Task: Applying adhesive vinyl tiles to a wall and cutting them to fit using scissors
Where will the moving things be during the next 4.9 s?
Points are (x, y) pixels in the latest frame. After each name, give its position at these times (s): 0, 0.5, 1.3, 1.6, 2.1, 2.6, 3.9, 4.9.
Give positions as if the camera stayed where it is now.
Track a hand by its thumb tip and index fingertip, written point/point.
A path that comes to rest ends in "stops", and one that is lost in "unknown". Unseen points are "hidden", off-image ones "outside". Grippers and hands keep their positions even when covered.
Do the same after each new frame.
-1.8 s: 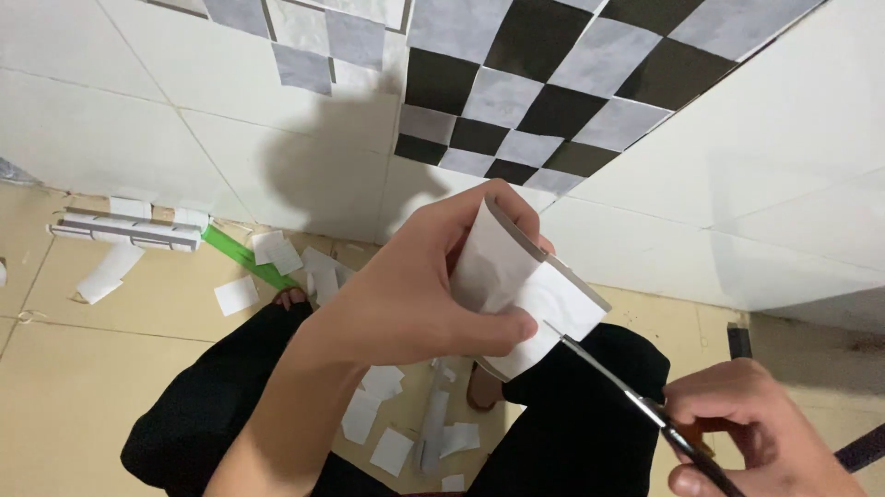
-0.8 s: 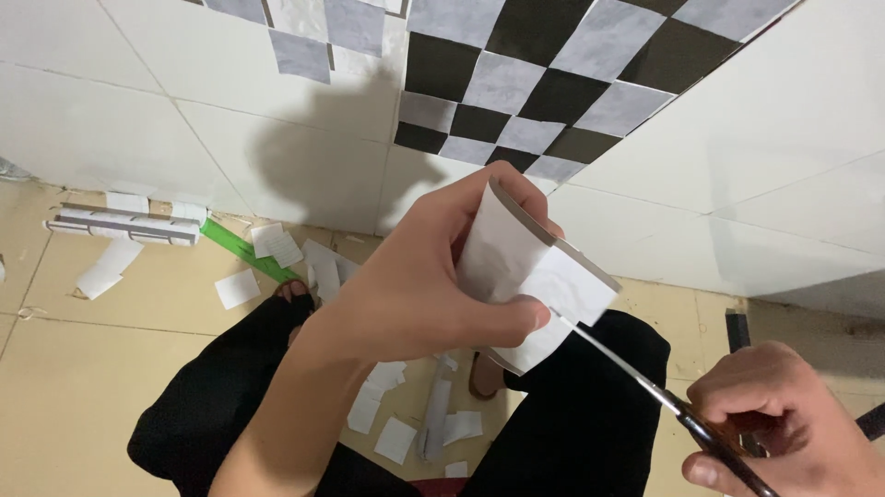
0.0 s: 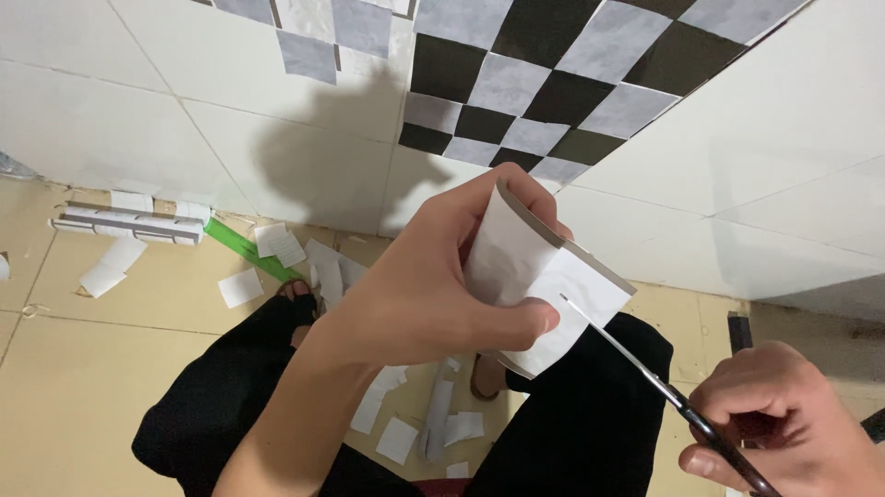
scissors with brown and orange handles: (673, 396) (675, 399) (669, 401) (668, 404) (669, 410) (667, 410) (779, 409) (732, 417)
white-backed vinyl tile sheet: (541, 280) (539, 283) (538, 285) (535, 286) (549, 296) (546, 295) (497, 320) (549, 375)
left hand: (547, 315)/(548, 242) (547, 319)/(548, 246) (542, 325)/(543, 243) (545, 333)/(535, 237) (559, 344)/(558, 246) (558, 341)/(555, 235) (530, 333)/(539, 291) (604, 356)/(551, 364)
right hand: (675, 456)/(752, 443) (676, 454)/(762, 443) (668, 458)/(748, 435) (668, 461)/(747, 439) (687, 468)/(731, 445) (667, 459)/(732, 442) (826, 490)/(883, 434) (770, 483)/(836, 405)

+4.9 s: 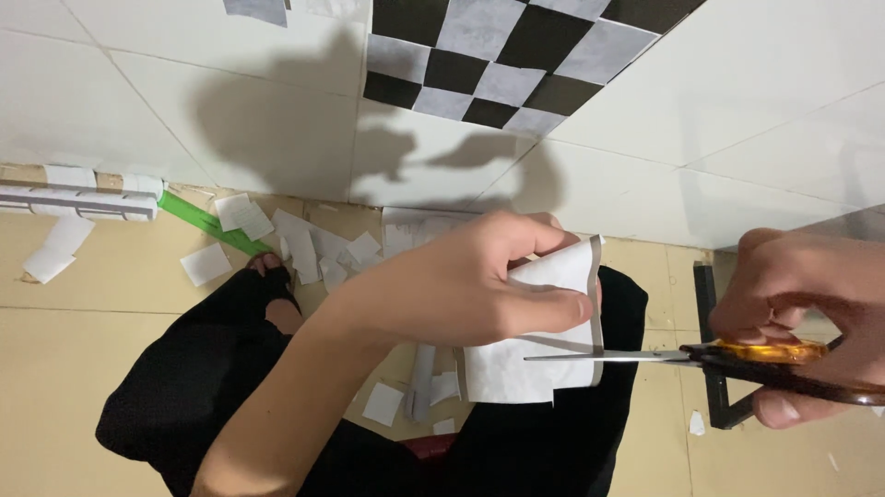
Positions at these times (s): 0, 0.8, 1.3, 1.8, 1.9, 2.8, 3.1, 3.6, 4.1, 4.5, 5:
scissors with brown and orange handles: (712, 359) (698, 359) (697, 360) (696, 358) (697, 358) (682, 355) (672, 339) (671, 339) (669, 340) (667, 349) (702, 387)
white-backed vinyl tile sheet: (539, 329) (541, 325) (540, 327) (539, 328) (540, 328) (500, 212) (531, 236) (554, 250) (558, 255) (563, 266) (469, 238)
left hand: (595, 305)/(541, 318) (596, 306)/(580, 324) (596, 308)/(570, 327) (593, 311)/(587, 329) (593, 312)/(584, 331) (528, 268)/(552, 176) (546, 298)/(581, 212) (570, 305)/(600, 227) (572, 309)/(610, 224) (584, 332)/(616, 234) (498, 254)/(489, 207)
right hand: (748, 417)/(812, 339) (723, 416)/(797, 339) (726, 416)/(799, 342) (719, 411)/(801, 340) (719, 413)/(802, 342) (725, 421)/(734, 401) (703, 407)/(723, 393) (694, 399)/(714, 387) (684, 398)/(724, 387) (701, 418)/(710, 399) (726, 439)/(709, 437)

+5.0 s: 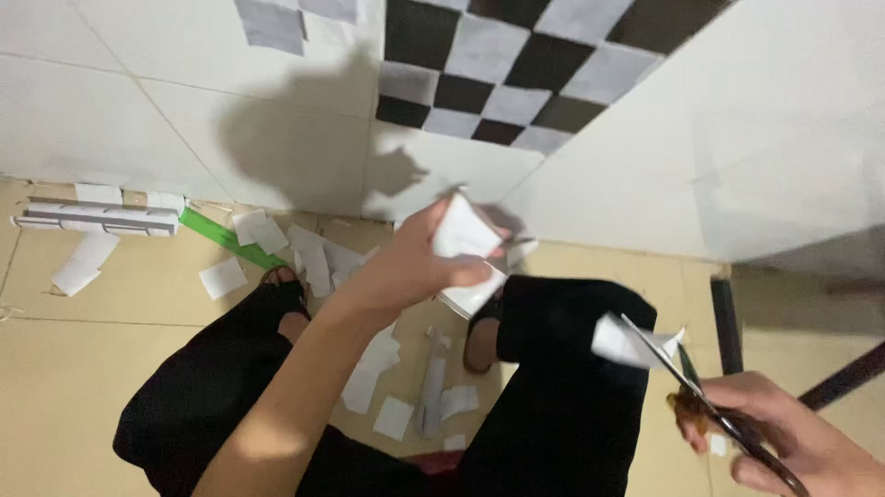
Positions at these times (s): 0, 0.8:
scissors with brown and orange handles: (702, 402) (651, 340)
white-backed vinyl tile sheet: (467, 253) (541, 349)
small white vinyl offcut: (632, 344) (706, 334)
left hand: (494, 268)/(487, 223) (556, 363)/(547, 327)
right hand: (727, 454)/(710, 453) (588, 358)/(609, 344)

